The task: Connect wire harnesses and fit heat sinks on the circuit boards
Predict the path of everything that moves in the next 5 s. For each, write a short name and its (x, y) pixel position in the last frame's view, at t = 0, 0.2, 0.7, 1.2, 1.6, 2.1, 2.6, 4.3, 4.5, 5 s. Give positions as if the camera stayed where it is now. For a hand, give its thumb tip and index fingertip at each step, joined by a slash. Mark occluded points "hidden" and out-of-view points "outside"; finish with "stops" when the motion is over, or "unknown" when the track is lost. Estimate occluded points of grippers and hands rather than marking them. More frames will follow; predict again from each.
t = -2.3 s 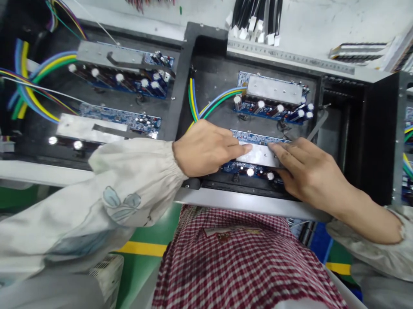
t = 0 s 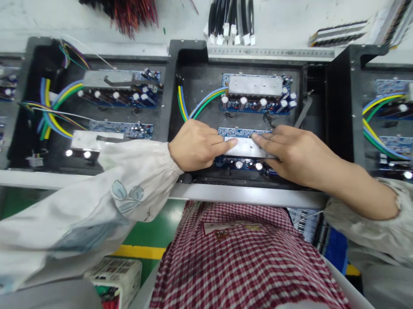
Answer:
blue circuit board with silver heat sink: (246, 148) (251, 150) (251, 148) (251, 150) (245, 148) (243, 148) (245, 148) (253, 152) (249, 148) (251, 148)
left hand: (220, 148)/(231, 146) (218, 147)/(231, 145) (217, 147)/(232, 146) (219, 145)/(232, 146) (224, 145)/(231, 146) (225, 147)/(226, 149) (241, 157)/(242, 148) (239, 174)/(256, 165) (238, 168)/(252, 158) (241, 152)/(231, 139)
right hand: (265, 155)/(252, 139) (290, 157)/(280, 149) (279, 166)/(276, 165) (283, 165)/(279, 160) (261, 155)/(247, 137) (260, 154)/(244, 138) (260, 153)/(245, 138) (280, 158)/(259, 146) (270, 158)/(258, 140) (269, 157)/(259, 139)

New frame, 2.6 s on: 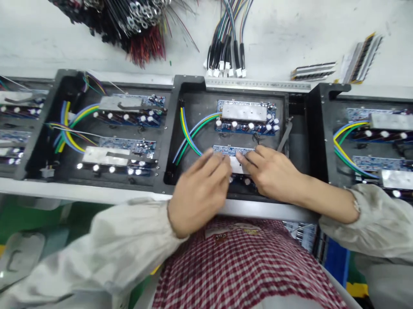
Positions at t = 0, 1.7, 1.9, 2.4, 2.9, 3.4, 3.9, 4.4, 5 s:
blue circuit board with silver heat sink: (236, 165) (244, 169) (239, 165) stops
left hand: (230, 175)/(233, 166) (230, 188)/(245, 180) (229, 184)/(242, 174) (233, 168)/(226, 156) (233, 169)/(223, 160) stops
right hand: (250, 170)/(237, 155) (265, 175)/(248, 164) (258, 174)/(248, 158) (258, 173)/(250, 156) (259, 172)/(248, 156) (258, 172)/(247, 156) (280, 169)/(266, 159) (258, 176)/(252, 160) (260, 173)/(253, 161)

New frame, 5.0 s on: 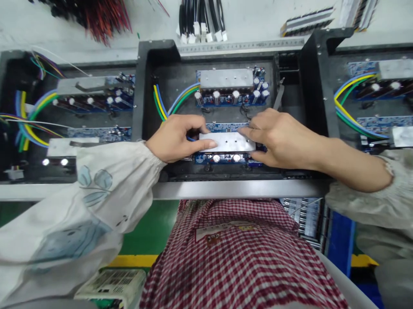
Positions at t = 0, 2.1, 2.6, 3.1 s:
blue circuit board with silver heat sink: (227, 142) (224, 155) (224, 157) (225, 146)
right hand: (250, 150)/(241, 138) (274, 145)/(254, 139) (263, 153)/(250, 143) (253, 147)/(244, 139)

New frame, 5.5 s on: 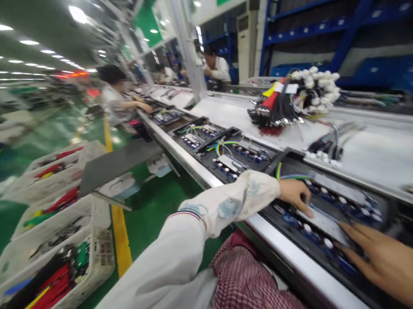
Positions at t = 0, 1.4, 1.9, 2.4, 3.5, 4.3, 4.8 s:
blue circuit board with silver heat sink: (321, 223) (314, 205) (315, 205) (313, 210) (318, 217) (323, 220) (324, 220)
left hand: (308, 220)/(302, 207) (309, 201)/(296, 202) (310, 199)/(298, 203) (310, 202)/(298, 203) (310, 213)/(296, 202) (314, 217)/(300, 205) (315, 216)/(298, 203)

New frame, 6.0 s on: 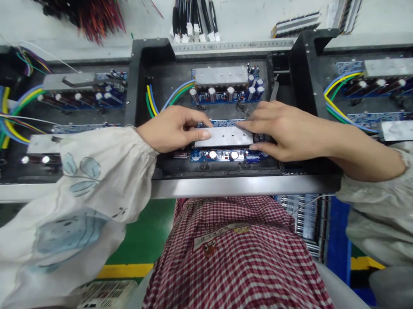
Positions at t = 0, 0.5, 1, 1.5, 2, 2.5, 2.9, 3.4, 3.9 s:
blue circuit board with silver heat sink: (224, 137) (223, 137) (222, 140) (223, 141) (224, 140) (195, 147) (177, 144) stops
left hand: (212, 136)/(210, 132) (212, 137)/(213, 132) (209, 137)/(213, 136) (208, 138)/(215, 135) (210, 138)/(214, 129) (184, 167)/(192, 154) (174, 165)/(183, 154) (166, 159)/(172, 154) (165, 148)/(173, 159)
right hand: (252, 146)/(235, 130) (240, 145)/(226, 133) (240, 146)/(224, 130) (241, 146)/(225, 136) (247, 148)/(227, 133) (235, 161)/(227, 133) (235, 156)/(252, 136) (219, 156)/(239, 132) (240, 121)/(218, 134)

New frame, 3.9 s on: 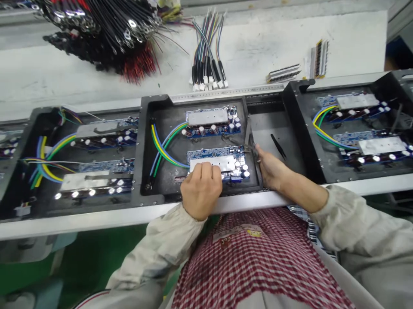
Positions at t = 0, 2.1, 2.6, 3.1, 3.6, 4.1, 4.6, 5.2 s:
brown cylindrical capacitor: (180, 179) (180, 179) (180, 179) (180, 179) (181, 181) (204, 203) (229, 220) (223, 230)
blue cylindrical capacitor: (236, 179) (236, 179) (236, 179) (236, 179) (236, 179) (232, 194) (245, 214) (237, 228)
left hand: (210, 171)/(214, 179) (206, 178)/(209, 170) (205, 176)/(209, 170) (207, 176)/(211, 172) (177, 187)/(179, 180) (204, 221)/(209, 202) (239, 231)/(239, 219) (228, 254)/(229, 232)

